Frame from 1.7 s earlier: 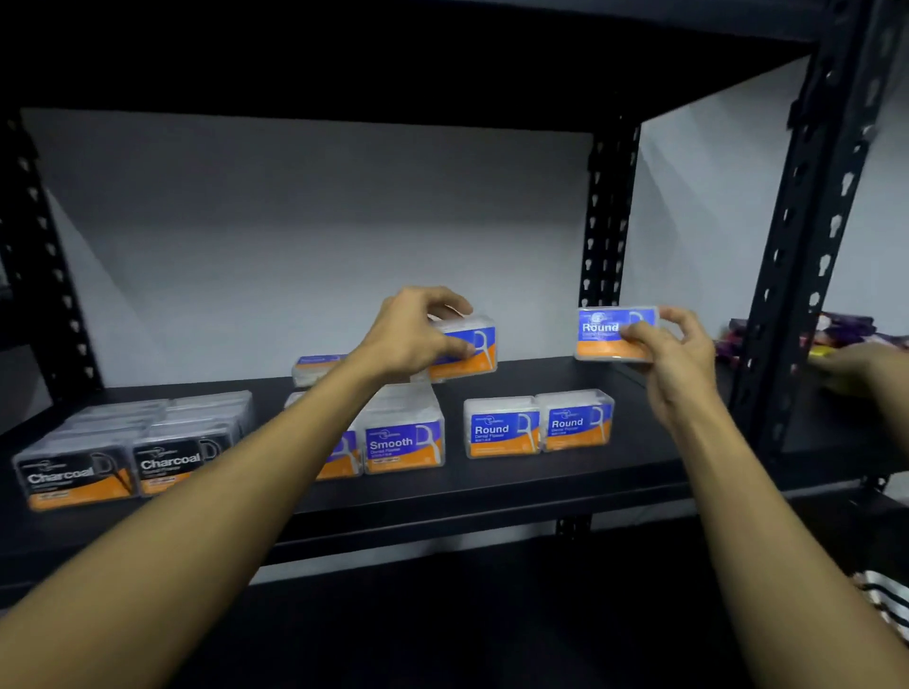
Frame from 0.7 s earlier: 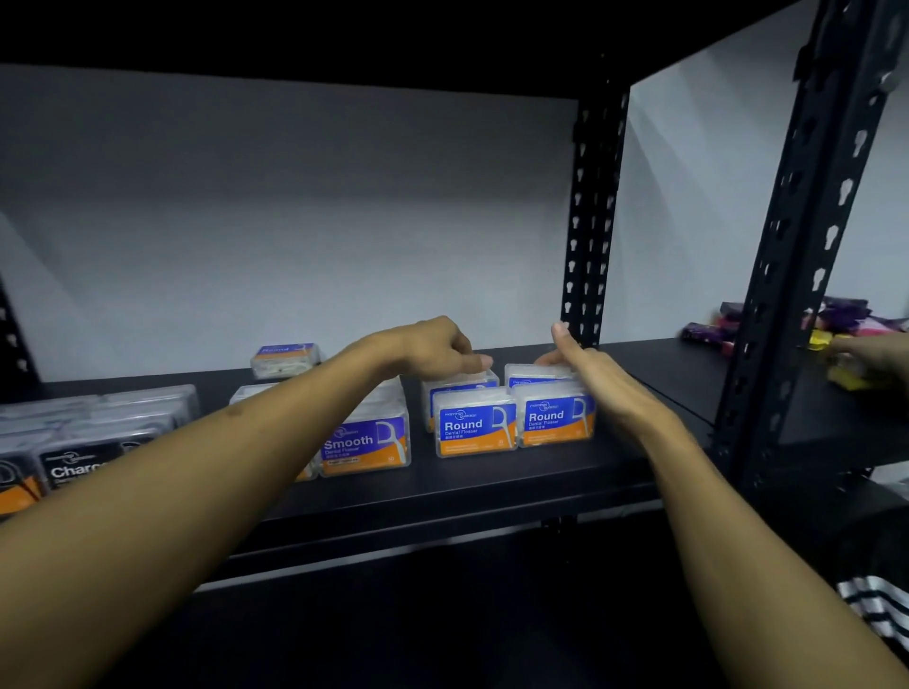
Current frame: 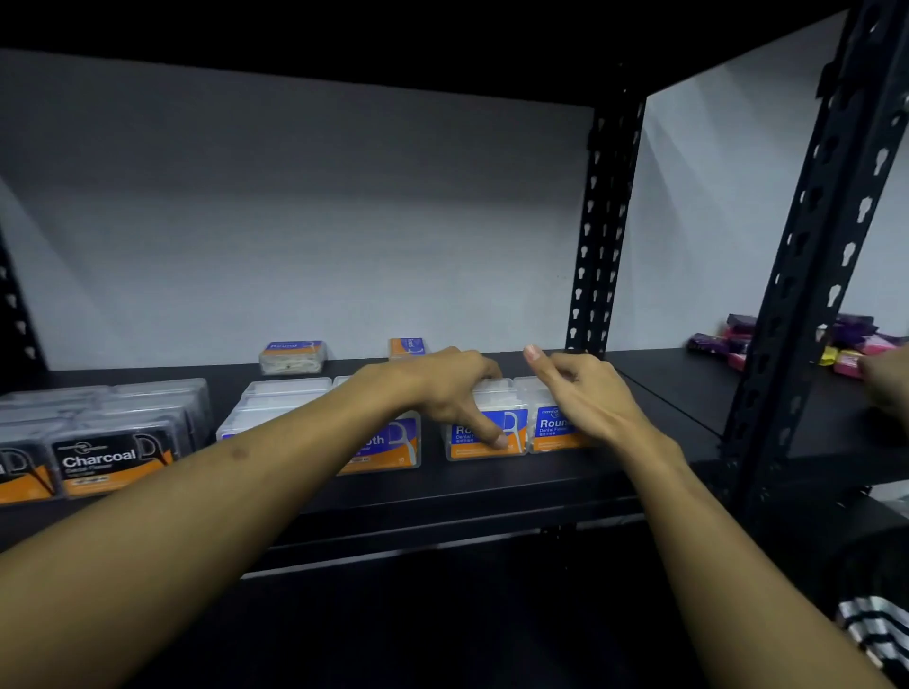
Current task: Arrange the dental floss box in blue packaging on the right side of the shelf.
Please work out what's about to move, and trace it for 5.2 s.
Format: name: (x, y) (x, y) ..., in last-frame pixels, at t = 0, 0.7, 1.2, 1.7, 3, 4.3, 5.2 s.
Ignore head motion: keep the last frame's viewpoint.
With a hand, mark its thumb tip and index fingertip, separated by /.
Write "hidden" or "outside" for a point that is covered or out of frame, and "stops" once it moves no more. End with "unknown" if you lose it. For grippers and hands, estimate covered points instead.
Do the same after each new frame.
blue Round floss box: (293, 357) (293, 357) (293, 357) (293, 357) (307, 285) (459, 374) hidden
blue Round floss box: (408, 348) (408, 348) (408, 348) (408, 348) (439, 280) (536, 371) (540, 370)
left hand: (507, 439)/(499, 391) (512, 430)/(501, 371) (370, 345)/(370, 303) (270, 331)/(279, 319) (317, 294)/(318, 271) (472, 360)/(462, 357) (520, 339)/(496, 356)
right hand: (532, 344)/(536, 383) (520, 345)/(528, 366) (427, 334)/(437, 317) (404, 337)/(404, 321) (428, 282)/(441, 274) (525, 359)/(520, 367) (548, 323)/(544, 338)

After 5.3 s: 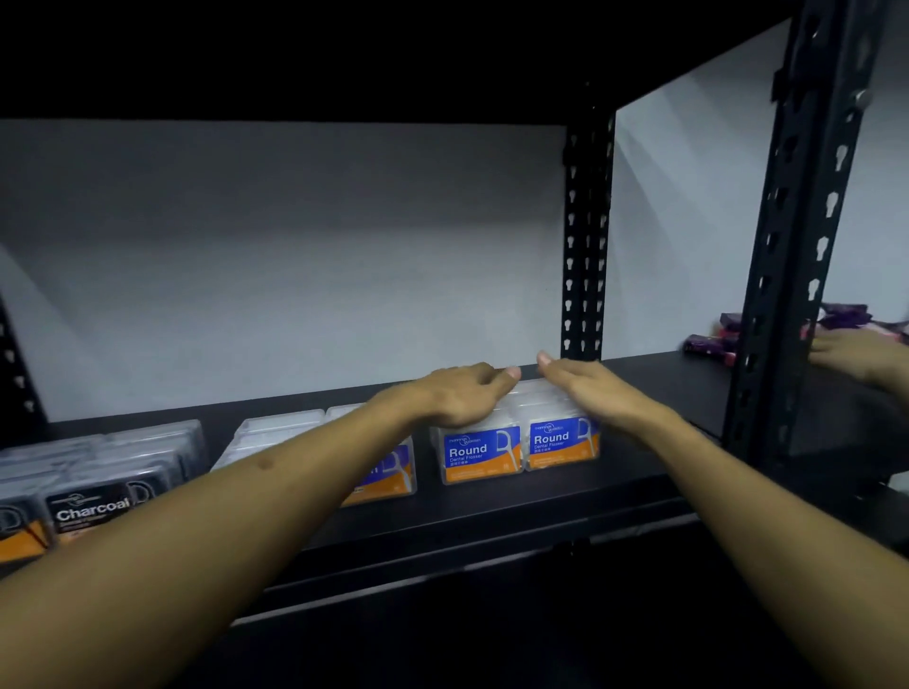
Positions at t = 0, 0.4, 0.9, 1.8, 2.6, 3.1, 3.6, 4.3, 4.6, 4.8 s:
group of blue Round floss boxes: (518, 430) (519, 434) (522, 431) (559, 432) (561, 433) (567, 442) stops
left hand: (519, 367)/(500, 376) (529, 398)/(502, 381) (527, 399)/(499, 380) (564, 397)/(532, 384) (491, 398)/(459, 381) (494, 407)/(465, 386) (544, 372)/(483, 332) (564, 475)/(534, 399) stops
right hand: (538, 354)/(533, 366) (541, 371)/(533, 378) (573, 349)/(556, 373) (604, 356)/(585, 386) (604, 357)/(577, 398) (616, 363)/(583, 403) (624, 363)/(626, 339) (592, 470)/(563, 396) (592, 466)/(562, 390) (593, 469)/(561, 389)

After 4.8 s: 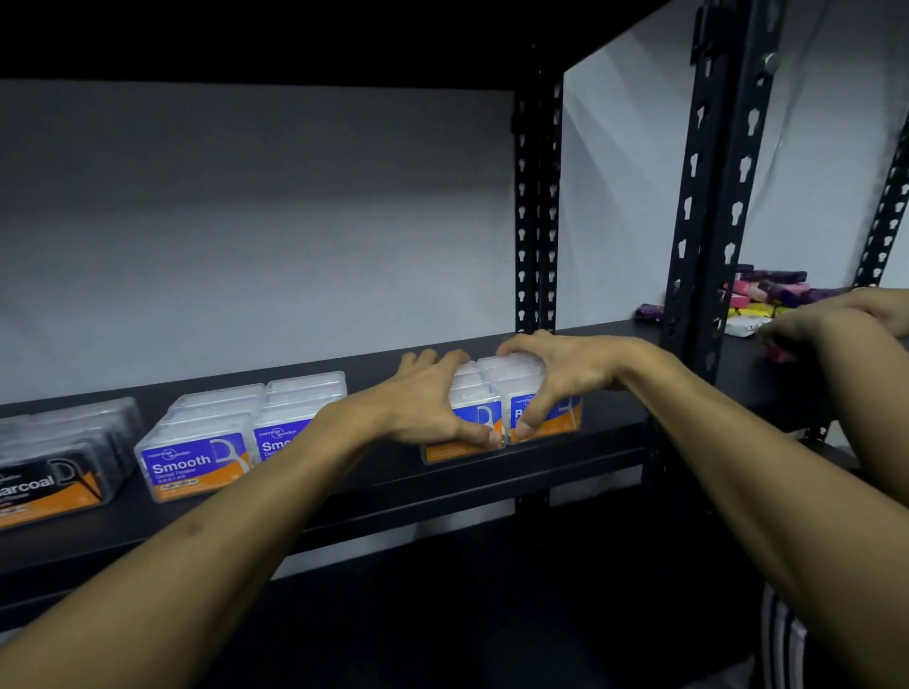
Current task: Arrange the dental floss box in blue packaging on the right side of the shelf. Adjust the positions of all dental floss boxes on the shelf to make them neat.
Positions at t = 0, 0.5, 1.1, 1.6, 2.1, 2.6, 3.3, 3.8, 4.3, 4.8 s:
group of purple Smooth floss boxes: (249, 433) (249, 433) (249, 433) (249, 433) (250, 436) (245, 454) stops
left hand: (499, 438)/(474, 365) (499, 438)/(473, 362) (501, 402)/(452, 306) (235, 434)/(224, 342) (256, 476)/(240, 400) (247, 495)/(234, 408) (247, 500)/(231, 408) (247, 500)/(235, 405) (250, 484)/(247, 395) (245, 464)/(248, 397)
right hand: (523, 431)/(500, 356) (524, 437)/(497, 363) (512, 426)/(493, 324) (304, 414)/(331, 316) (272, 463)/(307, 388) (270, 477)/(301, 385) (268, 482)/(293, 391) (266, 480)/(295, 381) stops

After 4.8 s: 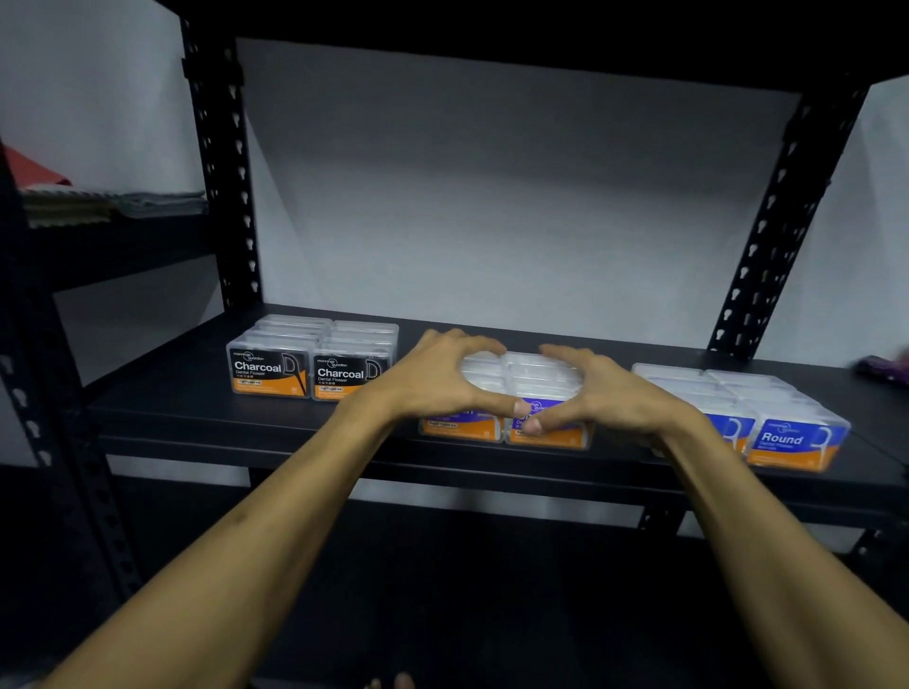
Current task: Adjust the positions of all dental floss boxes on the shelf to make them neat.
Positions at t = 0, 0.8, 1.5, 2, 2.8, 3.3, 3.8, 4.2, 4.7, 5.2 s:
group of black Charcoal floss boxes: (314, 358) (314, 358) (312, 362) (304, 370) (291, 379) (287, 380) (282, 378) (284, 377) stops
left hand: (522, 406)/(507, 350) (388, 316)/(375, 275) (311, 388)/(295, 318) (304, 398)/(292, 322) (290, 410)/(279, 321) (287, 407)/(281, 322) (219, 289)/(232, 292) (244, 310)/(242, 307) (264, 346)/(247, 319) (267, 343)/(248, 318)
right hand: (526, 425)/(539, 347) (468, 378)/(489, 281) (327, 402)/(360, 340) (315, 412)/(351, 347) (306, 422)/(342, 353) (303, 426)/(344, 352) (289, 335)/(383, 278) (303, 346)/(382, 328) (296, 347)/(379, 333) (292, 350)/(362, 338)

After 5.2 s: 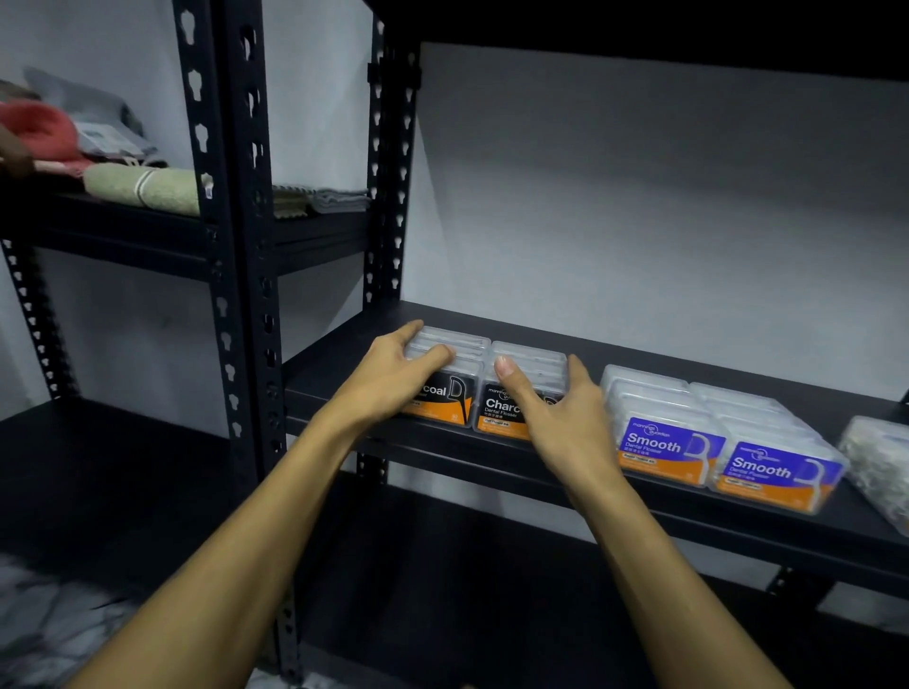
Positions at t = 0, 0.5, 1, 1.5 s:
group of purple Smooth floss boxes: (717, 439) (717, 439) (717, 439) (736, 442)
left hand: (455, 348)/(423, 319) (475, 323)/(457, 287) (491, 329)/(474, 311) (712, 408)/(681, 371)
right hand: (500, 361)/(544, 352) (495, 331)/(524, 307) (525, 323)/(533, 316) (726, 399)/(722, 381)

